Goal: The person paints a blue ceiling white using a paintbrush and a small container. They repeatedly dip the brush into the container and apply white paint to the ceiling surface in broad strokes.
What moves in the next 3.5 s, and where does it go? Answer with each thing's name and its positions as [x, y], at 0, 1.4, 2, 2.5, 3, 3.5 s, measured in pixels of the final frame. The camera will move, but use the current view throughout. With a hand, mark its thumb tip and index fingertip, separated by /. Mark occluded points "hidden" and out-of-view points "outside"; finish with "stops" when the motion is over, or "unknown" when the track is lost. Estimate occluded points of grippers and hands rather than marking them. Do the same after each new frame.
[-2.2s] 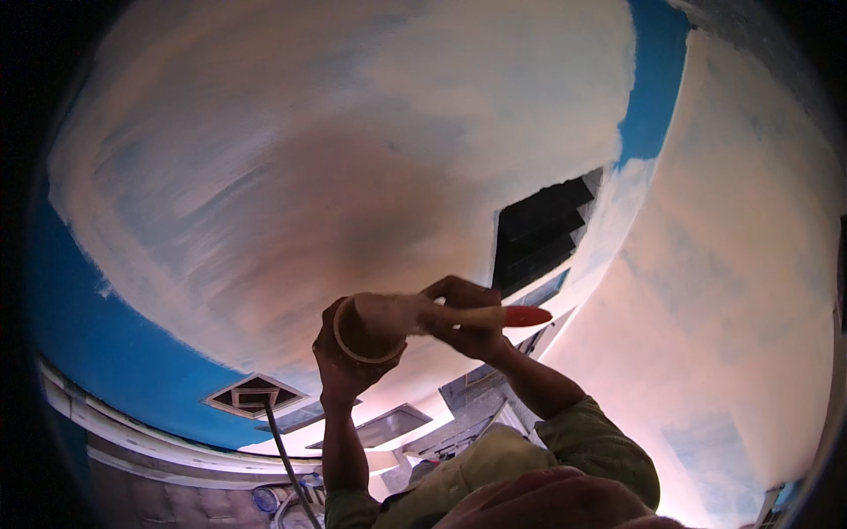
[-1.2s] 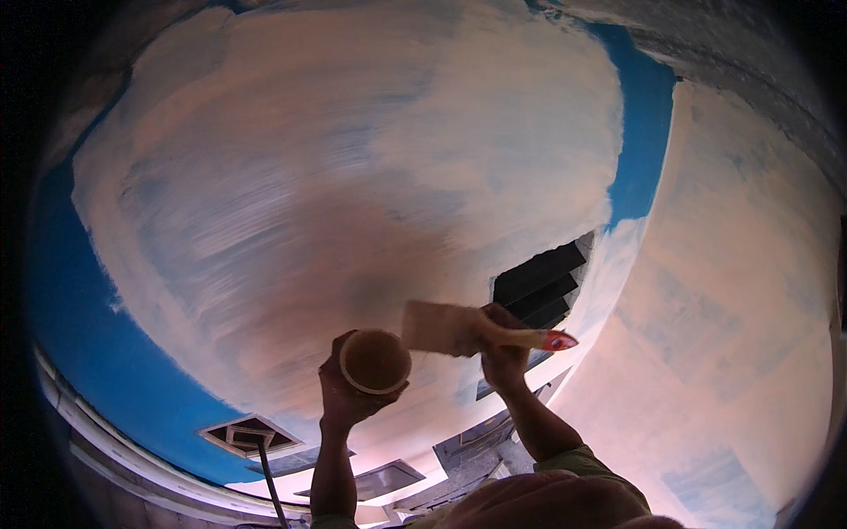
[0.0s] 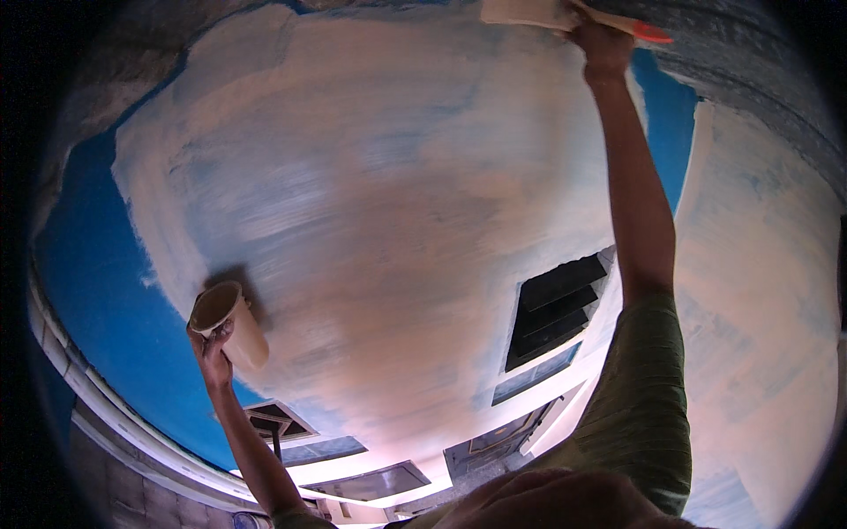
wooden paintbrush with red tip: [572, 16] hidden [638, 61] [528, 49] [598, 80] [685, 126]
right hand: [575, 6]/[583, 5] [606, 19]/[610, 17] [610, 31]/[615, 33] [552, 21]/[558, 23] [620, 59]/[610, 53] [680, 110]/[684, 118]

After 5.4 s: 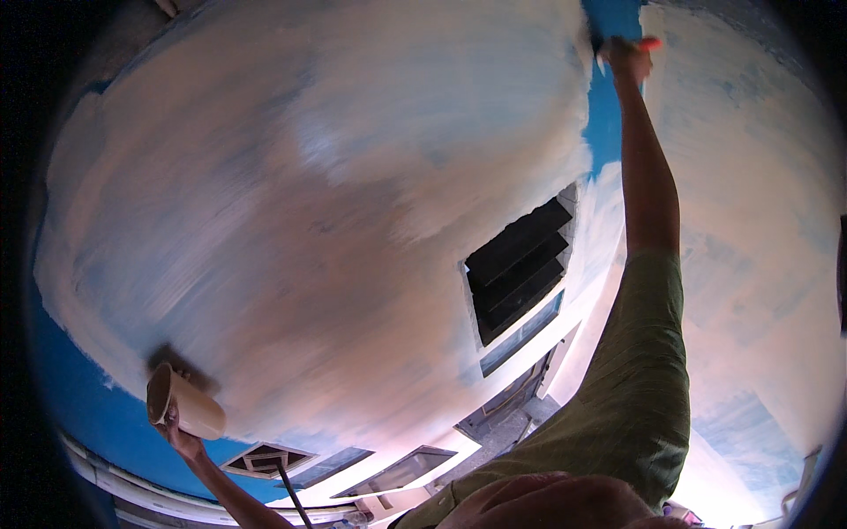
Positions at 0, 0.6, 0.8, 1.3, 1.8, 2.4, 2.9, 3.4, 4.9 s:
wooden paintbrush with red tip: [625, 49] [636, 12] outside outside outside outside outside outside [602, 36]
small plastic paint container: [187, 402] [189, 395] [175, 414] [159, 423] [157, 420] [159, 413] [160, 410] [156, 411] [152, 422]
left hand: [172, 404]/[154, 388] [179, 403]/[158, 385] [157, 431]/[146, 409] [141, 441]/[136, 423] [140, 437]/[136, 420] [141, 429]/[136, 412] [141, 425]/[136, 409] [138, 425]/[132, 408] [134, 433]/[128, 417]
right hand: [622, 37]/[638, 48] outside/[634, 4] outside outside outside outside outside outside [601, 34]/[595, 29]

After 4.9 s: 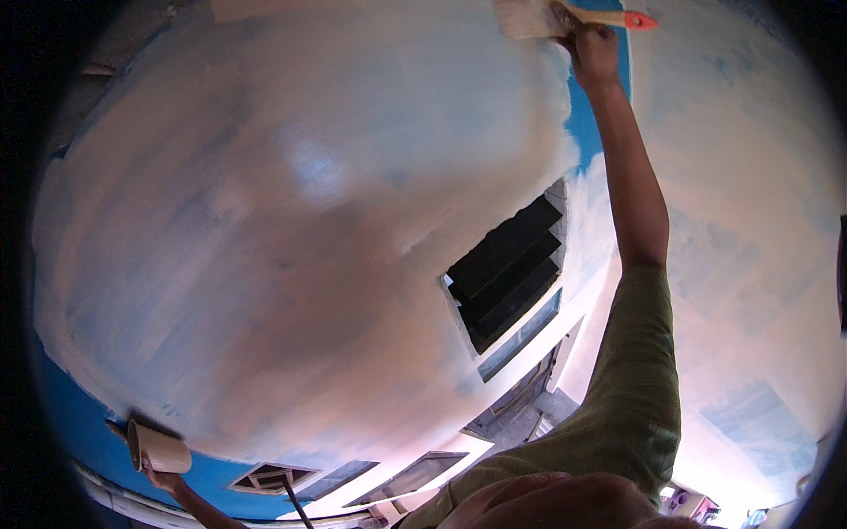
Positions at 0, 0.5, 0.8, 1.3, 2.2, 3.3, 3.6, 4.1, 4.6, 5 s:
wooden paintbrush with red tip: [573, 17] [577, 31] [641, 118] [638, 99] [632, 64] [618, 103] [634, 75] [620, 78] [613, 189] [619, 183]
right hand: [572, 15]/[565, 10] [558, 34]/[565, 37] [632, 106]/[634, 113] outside [620, 51]/[632, 60] [602, 97]/[613, 107] [619, 59]/[624, 68] [606, 70]/[612, 81] [600, 184]/[609, 193] [612, 18]/[613, 24]

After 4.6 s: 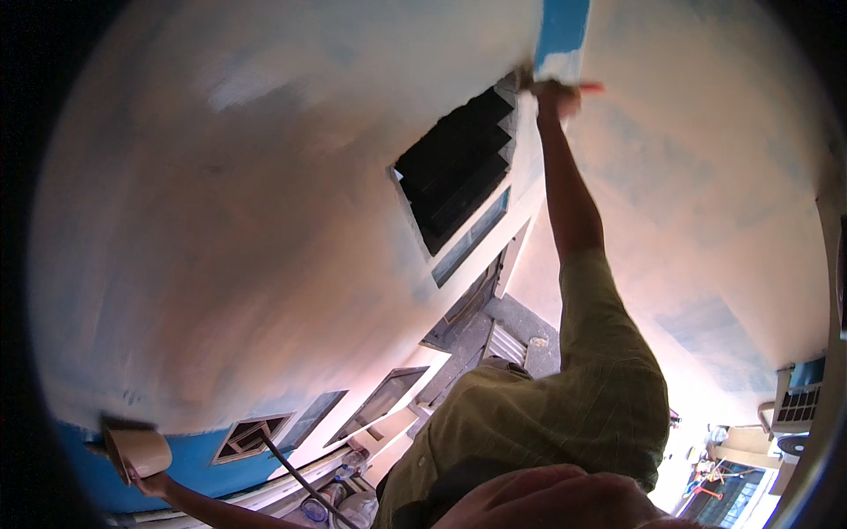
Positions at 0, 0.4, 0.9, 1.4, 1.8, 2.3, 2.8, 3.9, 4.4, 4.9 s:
wooden paintbrush with red tip: [560, 87] [565, 83] [571, 79] [601, 52] [551, 283] [570, 168] hidden outside outside hidden
small plastic paint container: [139, 451] [141, 459] [135, 449] [134, 457] [148, 470] [149, 446] [149, 444] [148, 448] [146, 450] [144, 439]
left hand: [126, 468]/[118, 457] [125, 474]/[114, 460] [116, 463]/[93, 443] [123, 482]/[111, 468] [135, 486]/[127, 473] [142, 466]/[131, 453] [143, 468]/[132, 455] [140, 471]/[129, 460] [140, 473]/[129, 459] [136, 462]/[126, 450]
right hand: [545, 83]/[555, 91] outside [557, 82]/[571, 79] [575, 51]/[595, 55] [551, 272]/[549, 275] [572, 155]/[563, 149] unknown

